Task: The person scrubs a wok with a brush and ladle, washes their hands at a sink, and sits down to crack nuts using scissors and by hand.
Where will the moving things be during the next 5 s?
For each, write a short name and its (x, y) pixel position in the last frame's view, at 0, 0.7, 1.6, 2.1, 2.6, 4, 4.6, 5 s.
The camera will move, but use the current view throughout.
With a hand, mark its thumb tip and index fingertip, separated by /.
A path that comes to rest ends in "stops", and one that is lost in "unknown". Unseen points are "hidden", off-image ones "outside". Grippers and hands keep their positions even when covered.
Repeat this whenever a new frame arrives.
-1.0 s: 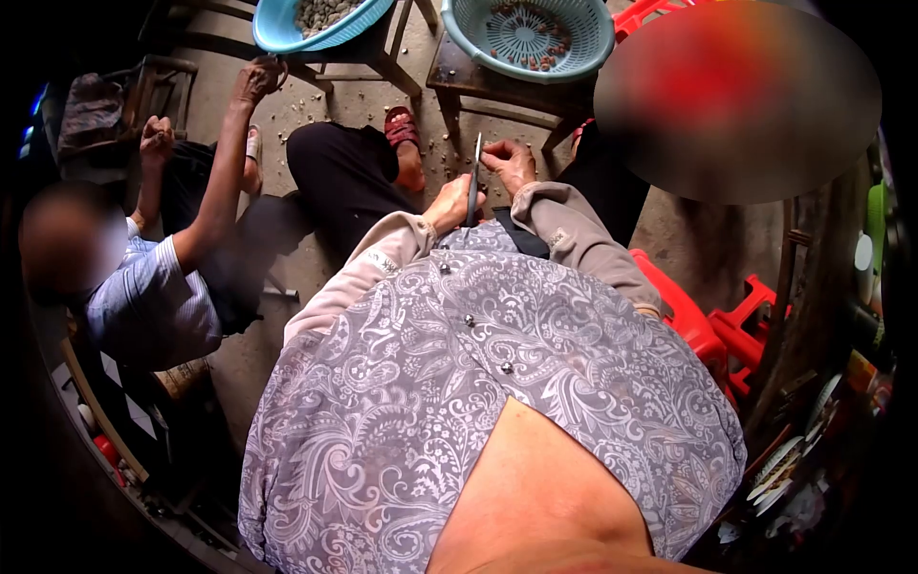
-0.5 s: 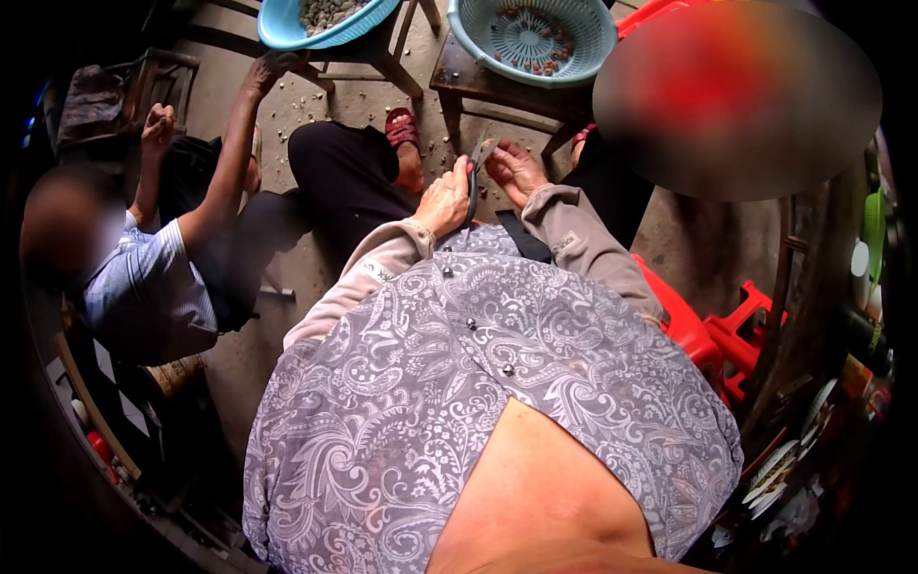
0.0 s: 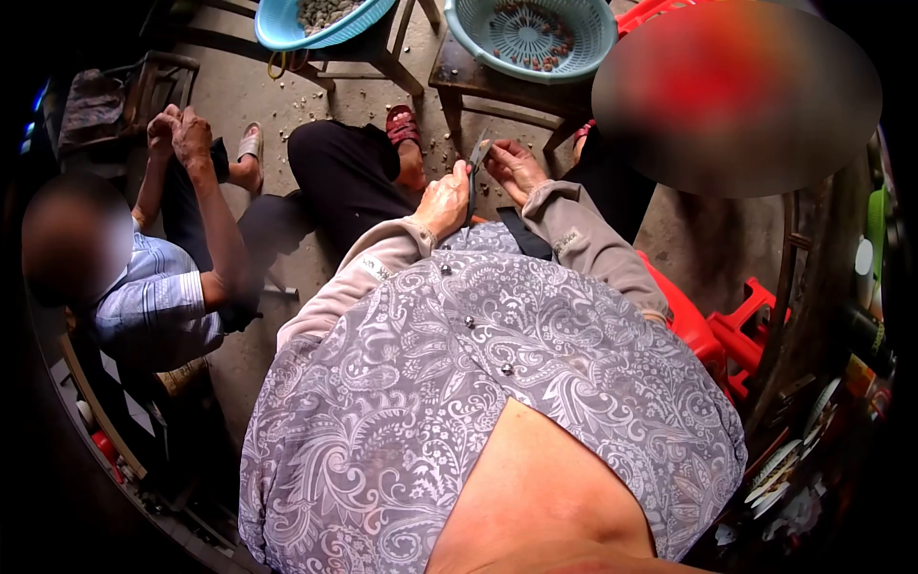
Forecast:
dark-handled scissors: (472, 172) (461, 176) (474, 171) (451, 171) (471, 168) (465, 177) (480, 169) (478, 168)
left hand: (465, 189)/(461, 166) (473, 190)/(472, 186) (469, 193)/(463, 163) (463, 185)/(458, 162) (461, 185)/(462, 154) (468, 192)/(465, 169) (470, 182)/(468, 157) (469, 176)/(464, 153)

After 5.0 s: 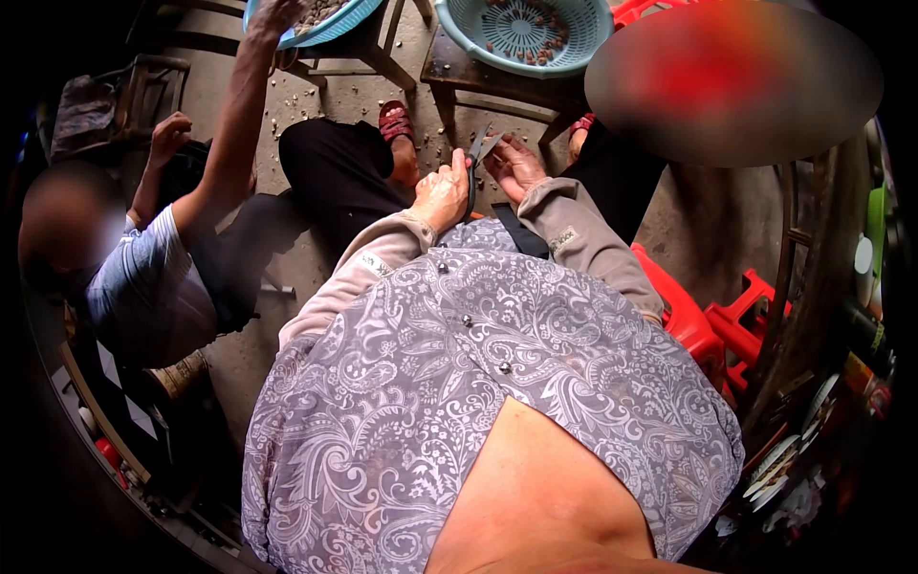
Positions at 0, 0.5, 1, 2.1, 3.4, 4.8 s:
dark-handled scissors: (472, 165) (470, 165) (467, 166) (465, 173) (447, 61) (447, 61)
left hand: (463, 174)/(457, 150) (463, 175)/(452, 149) (460, 175)/(453, 150) (464, 187)/(458, 168) (460, 118)/(472, 129) (491, 137)/(483, 129)

